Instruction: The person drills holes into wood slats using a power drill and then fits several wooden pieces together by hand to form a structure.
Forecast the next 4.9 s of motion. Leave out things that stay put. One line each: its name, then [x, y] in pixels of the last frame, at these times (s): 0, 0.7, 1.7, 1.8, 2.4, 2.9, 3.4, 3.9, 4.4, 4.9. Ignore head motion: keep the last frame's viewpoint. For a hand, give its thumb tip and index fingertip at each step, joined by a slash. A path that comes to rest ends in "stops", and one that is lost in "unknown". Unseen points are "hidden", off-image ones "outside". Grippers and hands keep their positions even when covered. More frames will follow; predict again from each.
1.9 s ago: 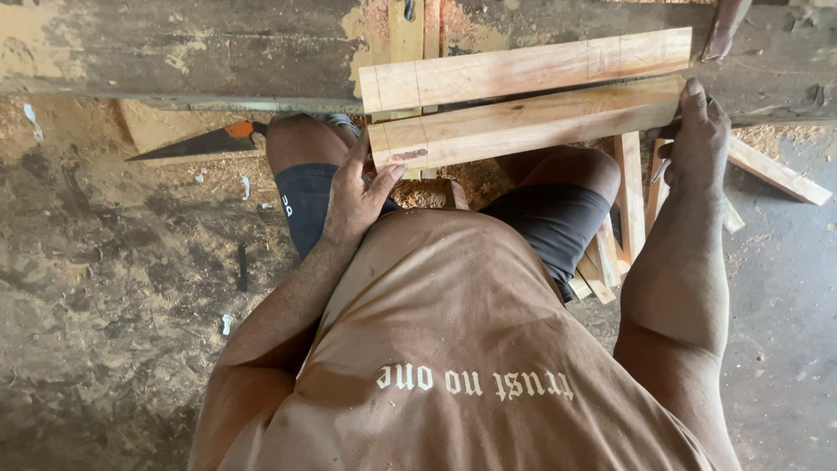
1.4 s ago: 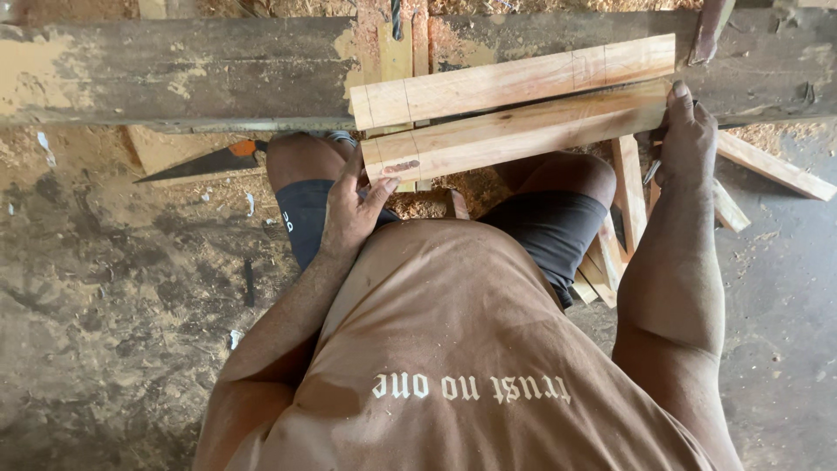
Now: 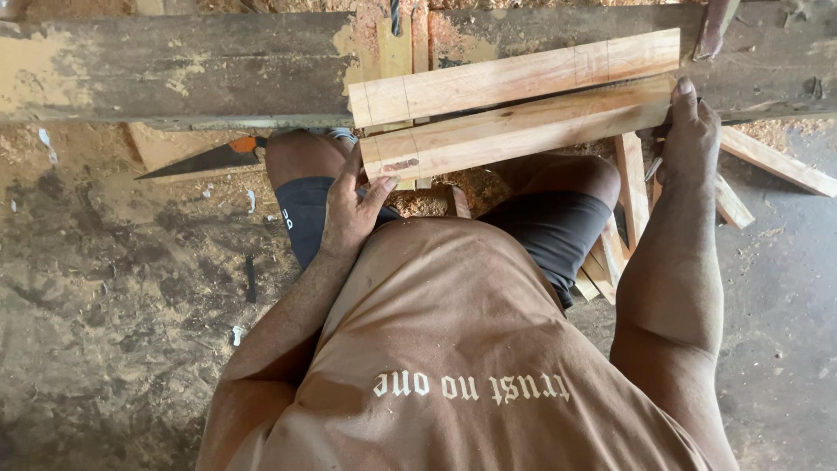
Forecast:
wood slat with an oval slot: [518, 130] [517, 127] [513, 125] [514, 129] [515, 127] [523, 122] [529, 117] [516, 114] [524, 118] [526, 112]
left hand: [391, 178]/[364, 136] [390, 176]/[360, 134] [388, 171]/[353, 130] [389, 170]/[357, 131] [404, 181]/[357, 135] [406, 173]/[372, 130] [406, 166]/[352, 122] [398, 152]/[361, 98] [386, 112]/[344, 83] [387, 107]/[341, 80]
right hand: [689, 78]/[659, 103] [686, 77]/[659, 101] [676, 73]/[650, 98] [675, 71]/[651, 102] [661, 73]/[655, 89] [667, 73]/[661, 86] [679, 74]/[666, 93] [676, 72]/[663, 87] [674, 78]/[659, 96] [679, 71]/[660, 90]

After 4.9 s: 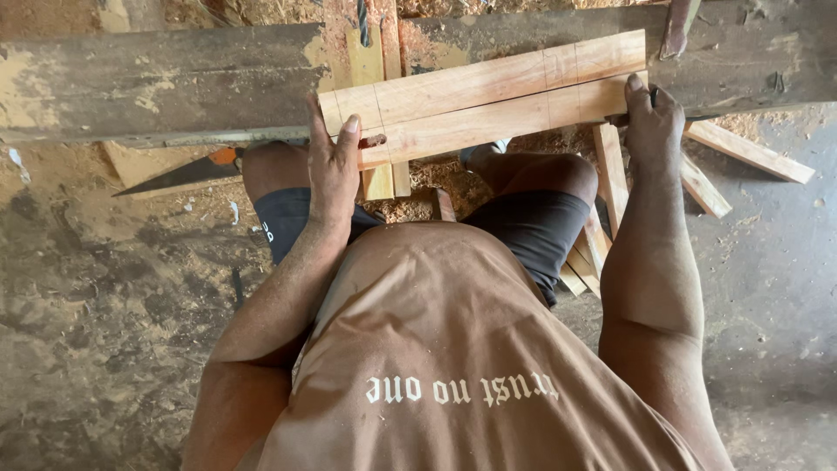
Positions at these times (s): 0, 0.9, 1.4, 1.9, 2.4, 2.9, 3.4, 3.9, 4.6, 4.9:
plain wood slat with pencil lines: [483, 82] [482, 78] [479, 56] [488, 65] [482, 75] [485, 87] [477, 89] [478, 86] [476, 91] [483, 77]
dark pen: hidden [673, 46] [678, 22] hidden hidden hidden hidden hidden hidden [657, 44]
left hand: [353, 123]/[309, 99] [342, 107]/[329, 107] [341, 109]/[294, 44] [337, 87]/[295, 40] [323, 87]/[317, 71] [342, 101]/[328, 101] [338, 108]/[321, 85] [339, 112]/[333, 96] [345, 114]/[313, 86] [354, 100]/[319, 68]
right hand: [636, 79]/[621, 97] [651, 37]/[659, 69] [649, 27]/[643, 40] [657, 32]/[661, 34] [643, 29]/[645, 27] [620, 41]/[624, 46] [616, 52]/[605, 51] unknown

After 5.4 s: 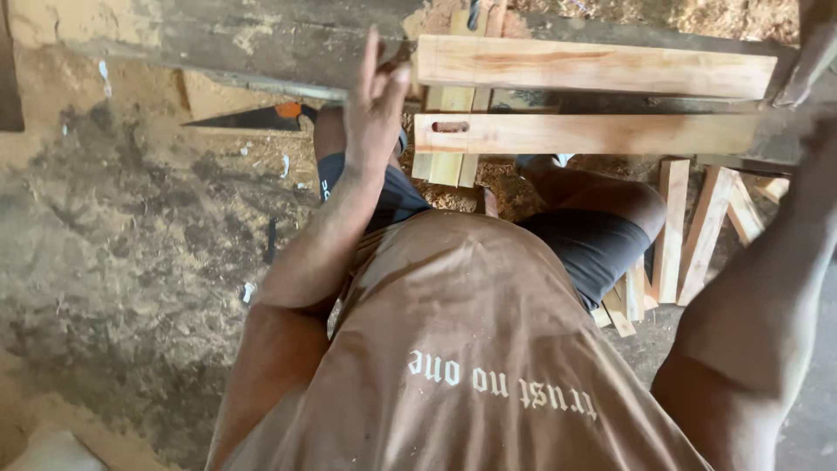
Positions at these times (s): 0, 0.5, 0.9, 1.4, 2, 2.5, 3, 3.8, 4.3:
left hand: [408, 76]/[380, 34] [420, 228]/[429, 200] [496, 183]/[531, 158] [491, 134]/[530, 100] [488, 131]/[522, 102] [501, 156]/[523, 102] [501, 156]/[521, 103] [493, 136]/[514, 102] [493, 138]/[518, 105]
right hand: [827, 114]/[802, 130] [594, 243]/[612, 223] [566, 238]/[590, 219] [574, 236]/[596, 217] stops

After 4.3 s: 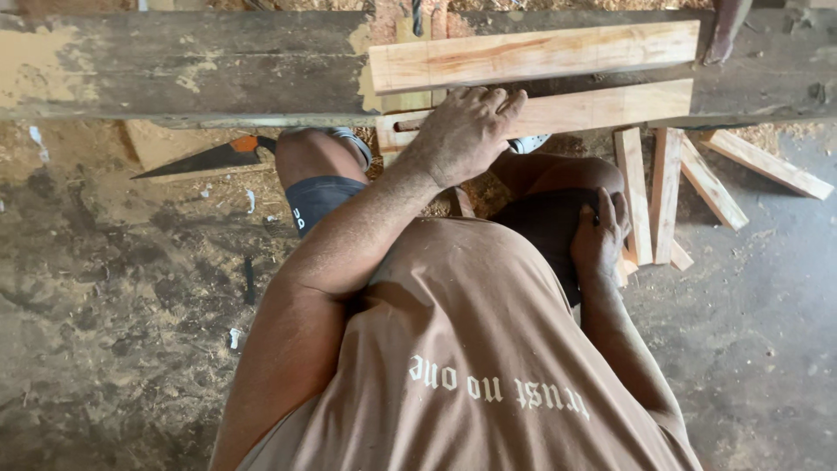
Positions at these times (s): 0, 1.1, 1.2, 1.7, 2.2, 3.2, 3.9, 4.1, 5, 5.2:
dark pen: [596, 216] [663, 187] [671, 184] [526, 189] [415, 229] hidden [532, 314] [538, 311] hidden hidden
left hand: [499, 126]/[518, 89] [513, 211]/[537, 167] [501, 230]/[522, 182] [418, 234]/[413, 187] [381, 227]/[388, 219] [399, 193]/[413, 153] [394, 192]/[407, 156] stops
right hand: [586, 209]/[601, 188] [644, 188]/[644, 185] [698, 173]/[678, 174] [526, 186]/[522, 178] [461, 241]/[422, 220] [517, 281]/[518, 265] [527, 272]/[526, 269] [532, 271]/[531, 264] [521, 284]/[519, 279] [537, 270]/[539, 272]

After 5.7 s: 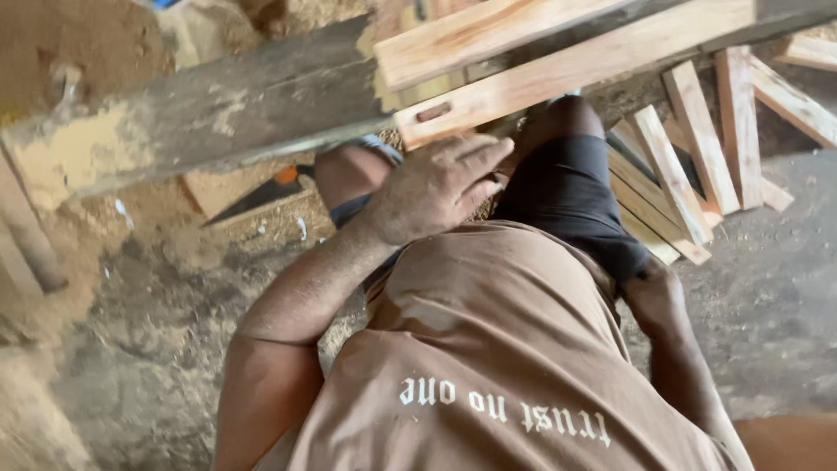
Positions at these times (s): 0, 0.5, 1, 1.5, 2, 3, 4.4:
plain wood slat with pencil lines: [536, 16] [536, 16] [536, 16] [536, 16] [536, 16] [536, 16] outside
left hand: [502, 193]/[512, 142] [677, 148]/[707, 135] [658, 189]/[684, 189] [661, 191]/[665, 189] [623, 203]/[629, 211] [637, 159]/[639, 152] [530, 42]/outside
right hand: [624, 269]/[623, 262] [641, 229]/[642, 211] [665, 216]/[672, 212] [671, 227]/[673, 214] [669, 227]/[670, 222] [678, 175]/[686, 164] [766, 140]/[800, 108]

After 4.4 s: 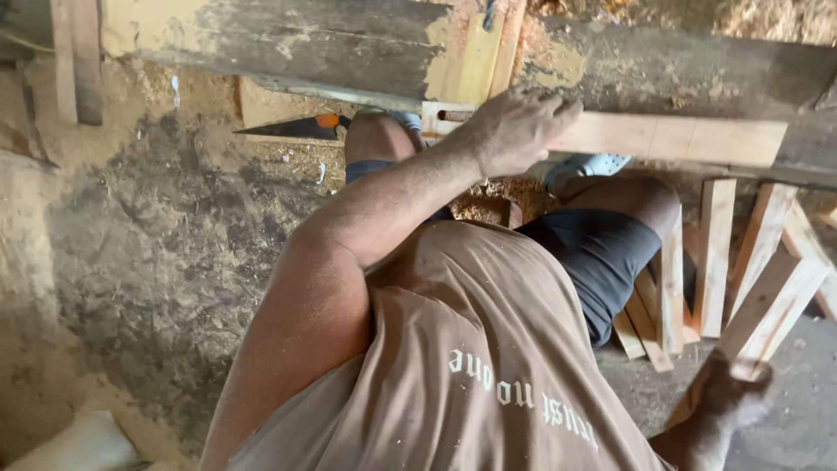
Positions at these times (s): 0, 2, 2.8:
right hand: [697, 308]/[730, 296] [174, 6]/[199, 27] [183, 9]/[251, 71]

